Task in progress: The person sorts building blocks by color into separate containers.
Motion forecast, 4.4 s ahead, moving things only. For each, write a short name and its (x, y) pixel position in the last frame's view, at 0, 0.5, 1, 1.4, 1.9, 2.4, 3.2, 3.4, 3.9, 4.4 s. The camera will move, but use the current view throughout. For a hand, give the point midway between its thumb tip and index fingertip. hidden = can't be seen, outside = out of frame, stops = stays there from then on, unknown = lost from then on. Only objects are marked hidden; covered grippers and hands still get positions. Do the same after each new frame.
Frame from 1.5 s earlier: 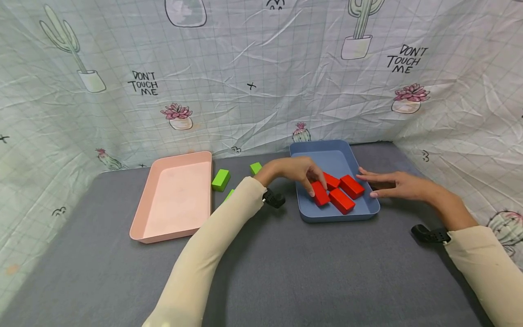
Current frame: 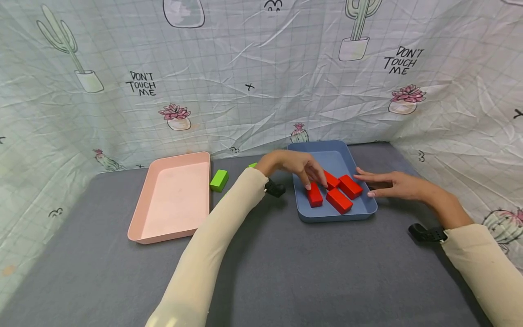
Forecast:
left hand: (316, 188) (305, 180) (290, 189) (266, 197) (217, 197) (163, 199) (133, 206) (134, 207) (133, 204) (137, 210)

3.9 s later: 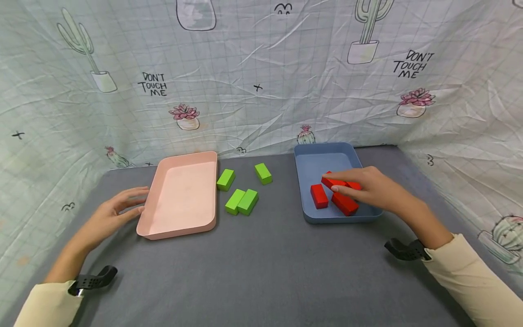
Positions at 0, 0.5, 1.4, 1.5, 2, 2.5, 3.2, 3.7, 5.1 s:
green block: (248, 202) (248, 202) (248, 202) (248, 202) (248, 202) (249, 206) (250, 210) (250, 206) (244, 212)
right hand: (328, 185) (299, 194) (263, 189) (261, 189) (248, 194) (251, 205) (250, 210) (250, 206) (244, 211)

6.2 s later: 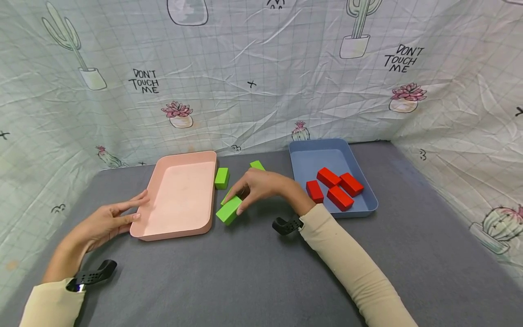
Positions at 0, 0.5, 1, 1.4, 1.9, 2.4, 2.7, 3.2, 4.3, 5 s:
green block: (229, 210) (225, 211) (217, 205) (207, 204) (191, 202) (188, 203) (188, 202) (182, 203) (170, 201) (172, 211)
right hand: (229, 210) (226, 210) (216, 205) (207, 204) (191, 203) (188, 204) (187, 202) (183, 202) (170, 201) (170, 210)

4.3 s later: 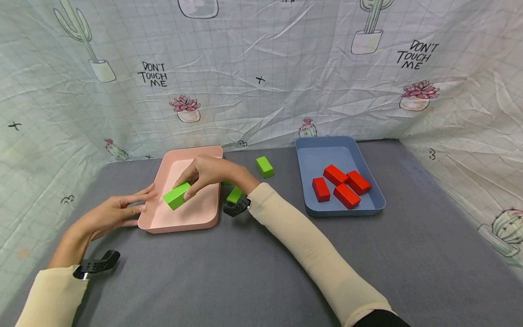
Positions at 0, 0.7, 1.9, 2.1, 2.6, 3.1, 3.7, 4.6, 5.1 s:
green block: (177, 195) (179, 205) (187, 209) stops
right hand: (177, 195) (177, 205) (185, 198) (194, 195) (218, 190) (233, 186) (237, 190) (237, 197) (234, 191)

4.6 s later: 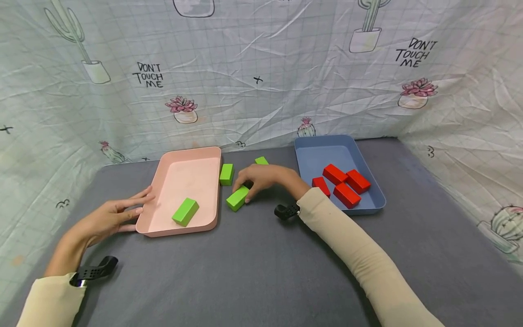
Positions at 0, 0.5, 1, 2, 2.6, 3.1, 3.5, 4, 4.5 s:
green block: (238, 197) (235, 191) (231, 188) (232, 187) (231, 188) (229, 188) (225, 188) (224, 189) (221, 190)
right hand: (236, 199) (233, 193) (229, 189) (230, 189) (229, 190) (226, 190) (223, 190) (222, 190) (218, 191)

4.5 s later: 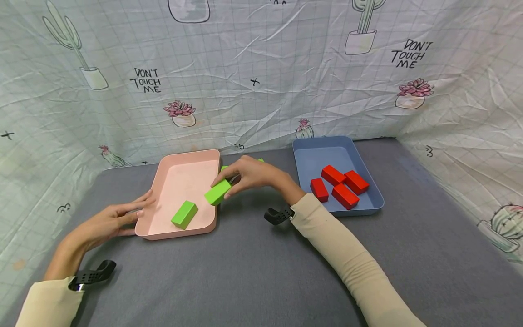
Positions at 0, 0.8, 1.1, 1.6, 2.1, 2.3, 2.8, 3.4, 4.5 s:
green block: (218, 193) (217, 192) (214, 193) (210, 195) (209, 195) (208, 195) (204, 195) (197, 191) (186, 191)
right hand: (216, 194) (215, 194) (212, 195) (209, 196) (207, 196) (206, 196) (202, 194) (195, 191) (184, 190)

